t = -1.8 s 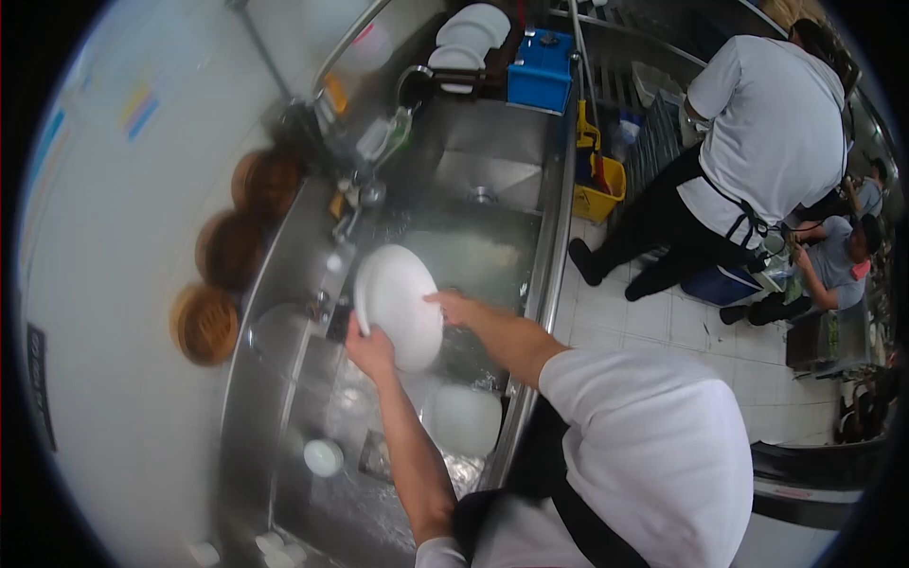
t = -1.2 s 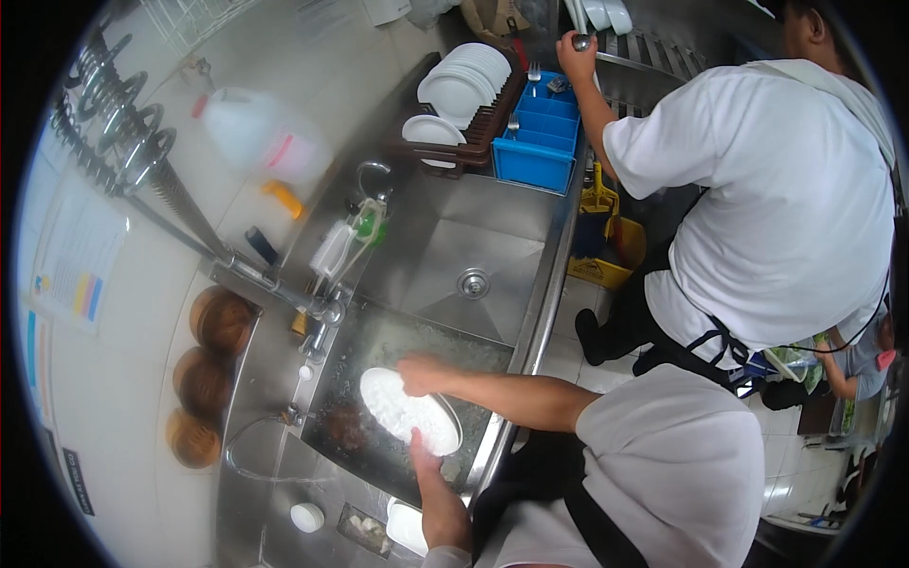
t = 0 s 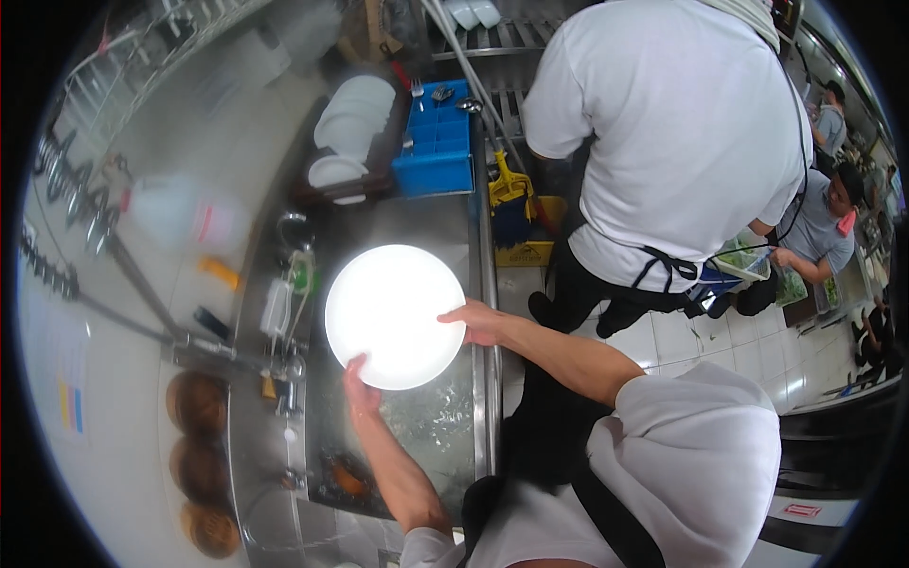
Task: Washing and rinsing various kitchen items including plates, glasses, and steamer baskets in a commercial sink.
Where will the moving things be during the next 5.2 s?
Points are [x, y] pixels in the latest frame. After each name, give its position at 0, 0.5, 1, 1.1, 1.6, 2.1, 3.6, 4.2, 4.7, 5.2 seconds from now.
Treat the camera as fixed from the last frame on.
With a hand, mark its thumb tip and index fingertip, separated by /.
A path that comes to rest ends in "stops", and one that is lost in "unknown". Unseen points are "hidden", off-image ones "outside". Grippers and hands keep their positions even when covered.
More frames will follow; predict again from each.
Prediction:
stack of white oval plates: [395, 315] [474, 76] [525, 22] [522, 19] [475, 18] [456, 28] [408, 46] hidden hidden hidden
left hand: [357, 355]/[363, 341] [378, 300]/[367, 294] [392, 336]/[389, 342] [393, 333]/[391, 340] [385, 316]/[385, 325] [392, 331]/[396, 341] [420, 458]/[404, 465] outside [435, 507]/[422, 519] unknown
right hand: [439, 322]/[430, 308] [498, 100]/[500, 92] [536, 7]/[547, 7] [531, 2]/[540, 3] outside [443, 3]/[444, 6] [425, 42]/[425, 38] [329, 449]/[335, 459] [313, 464]/[317, 460] outside

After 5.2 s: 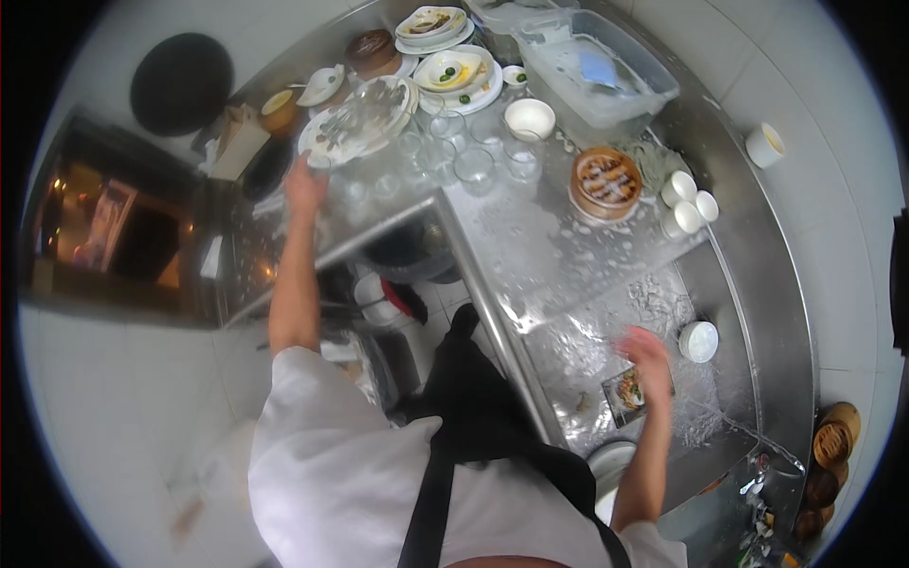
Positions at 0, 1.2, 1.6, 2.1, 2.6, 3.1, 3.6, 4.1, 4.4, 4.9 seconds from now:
bunch of clear drinking glasses: [432, 142] [467, 157] [462, 145] [646, 274] [693, 422] [699, 435] stops
bunch of clear drinking glasses: [355, 187] [380, 186] [389, 190] [384, 140] [641, 369] [648, 324] [682, 298] stops
small bunch of clear glasses: [507, 156] [507, 156] [507, 156] [507, 156] [507, 156] [507, 156] [507, 156] [523, 146] [533, 171] [576, 370]
pair of clear drinking glasses: [473, 170] [473, 170] [473, 170] [473, 170] [473, 170] [473, 170] [473, 170] [474, 171] [469, 173] [639, 337]
left hand: [323, 175]/[309, 149] [369, 195]/[379, 193] [375, 199]/[381, 194] [368, 136]/[372, 128] [625, 360]/[645, 364] [647, 324]/[645, 324] [673, 318]/[689, 297] [476, 173]/[473, 168] [465, 164]/[465, 163] [650, 334]/[652, 336]
right hand: [634, 342]/[629, 333] [445, 155]/[442, 144] [444, 144]/[433, 134] [628, 302]/[645, 287] [681, 429]/[692, 418] [692, 443]/[707, 435] [737, 346]/[739, 338] [517, 158]/[517, 154] [532, 189]/[536, 182] [563, 379]/[564, 372]

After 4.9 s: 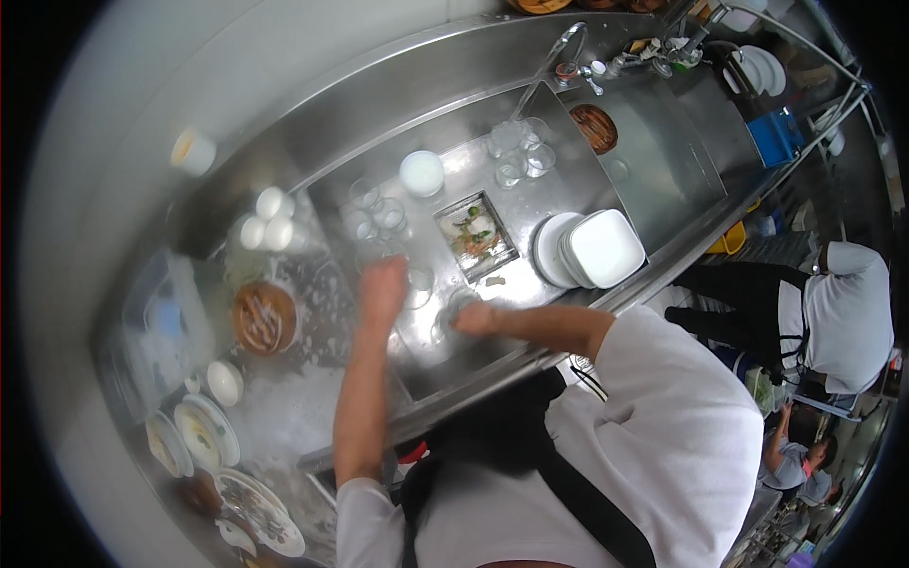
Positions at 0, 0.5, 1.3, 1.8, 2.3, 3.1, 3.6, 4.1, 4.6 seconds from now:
bunch of clear drinking glasses: [372, 212] [372, 212] [372, 212] [372, 212] [384, 226] [528, 76] [498, 64] [596, 59] [626, 170]
small bunch of clear glasses: [457, 312] [445, 321] [481, 162] [470, 167] [483, 144] [652, 154] [660, 154] [658, 159] [630, 174]
left hand: [401, 269]/[403, 264] [389, 280]/[392, 274] [383, 274]/[383, 241] [376, 266]/[377, 234] [386, 250]/[381, 241] [514, 89]/[511, 77] [486, 75]/[474, 68] [594, 74]/[582, 64] [623, 191]/[617, 183]
right hand: [467, 327]/[461, 324] [437, 342]/[427, 331] [483, 167]/[471, 164] [481, 176]/[474, 159] [502, 157]/[498, 143] [654, 145]/[648, 142] [664, 153]/[657, 150] [662, 158]/[657, 155] [634, 169]/[624, 169]

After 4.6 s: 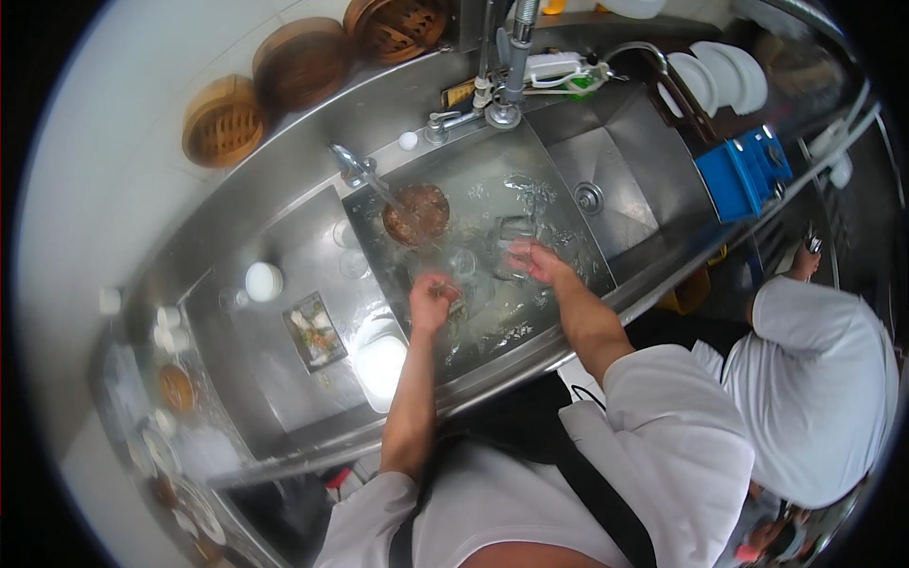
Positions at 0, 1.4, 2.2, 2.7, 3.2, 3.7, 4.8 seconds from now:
bunch of clear drinking glasses: [445, 273] hidden [482, 297] [483, 294] [586, 233] [827, 320] [833, 330]
small bunch of clear glasses: [516, 248] hidden [515, 245] [524, 190] [721, 184] [807, 342] [795, 371]
left hand: [458, 291]/[450, 281] [475, 308]/[470, 293] [463, 302]/[462, 290] [452, 297]/[452, 289] [534, 215]/[538, 193] [792, 293]/[794, 285] [804, 310]/[802, 305]
right hand: [518, 245]/[513, 240] [532, 227]/[522, 219] [520, 234]/[514, 226] [533, 205]/[521, 195] [725, 215]/[718, 202] [810, 350]/[809, 342] [796, 380]/[793, 382]

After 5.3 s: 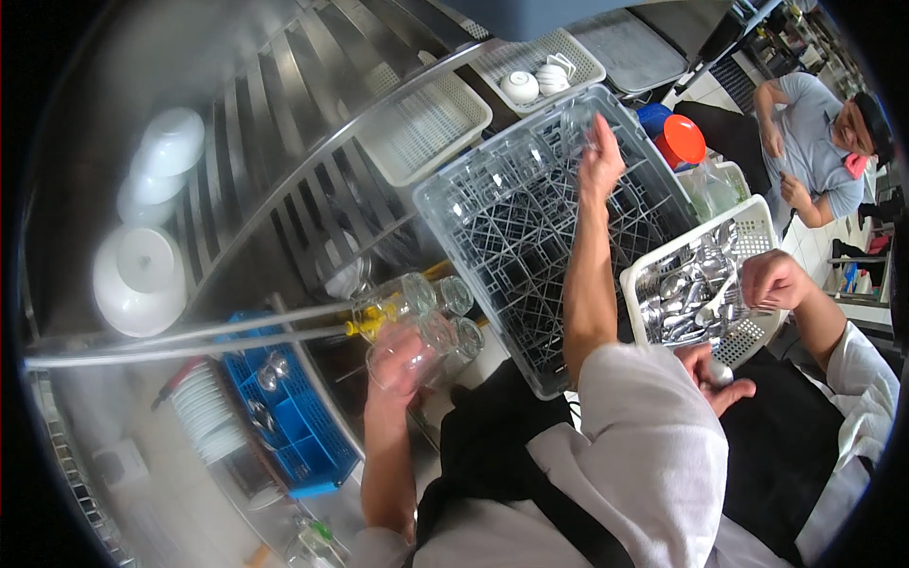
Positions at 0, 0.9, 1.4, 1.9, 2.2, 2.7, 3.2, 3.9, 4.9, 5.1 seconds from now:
bunch of clear drinking glasses: [416, 325] [439, 295] [404, 291] [409, 279] [419, 271] [453, 265] [471, 229] [431, 207] [508, 181] [519, 233]
small bunch of clear glasses: [571, 131] [553, 144] [546, 155] stops
left hand: [415, 341]/[420, 324] [432, 319]/[431, 294] [411, 305]/[416, 284] [400, 297]/[403, 276] [405, 287]/[412, 271] [442, 280]/[456, 256] [465, 234]/[484, 216] [421, 206]/[435, 186] [506, 175]/[507, 170] [511, 228]/[513, 215]
right hand: [591, 143]/[592, 116] [555, 156]/[559, 151] [580, 171]/[582, 168] [484, 209]/[488, 195] [468, 220]/[478, 211] [497, 203]/[500, 198] [524, 225]/[531, 198] [492, 252]/[484, 226] [558, 188]/[571, 191] [523, 234]/[532, 215]

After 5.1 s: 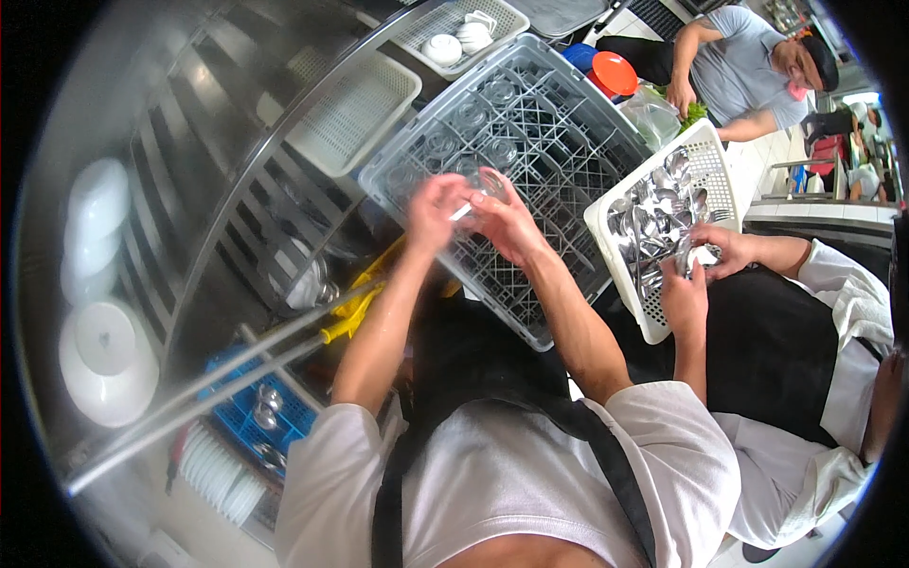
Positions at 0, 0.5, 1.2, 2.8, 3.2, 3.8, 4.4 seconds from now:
pair of clear drinking glasses: hidden hidden hidden outside [513, 559] [506, 557] outside
left hand: [462, 193]/[460, 179] [443, 446]/[425, 443] [557, 557]/[552, 558] outside [520, 554]/[521, 558] [570, 551]/[566, 557] outside
right hand: [478, 195]/[479, 175] [474, 234]/[469, 226] [464, 510]/[467, 506] [491, 518]/[485, 515] [510, 559]/[507, 564] [509, 554]/[508, 552] [502, 567]/[497, 566]

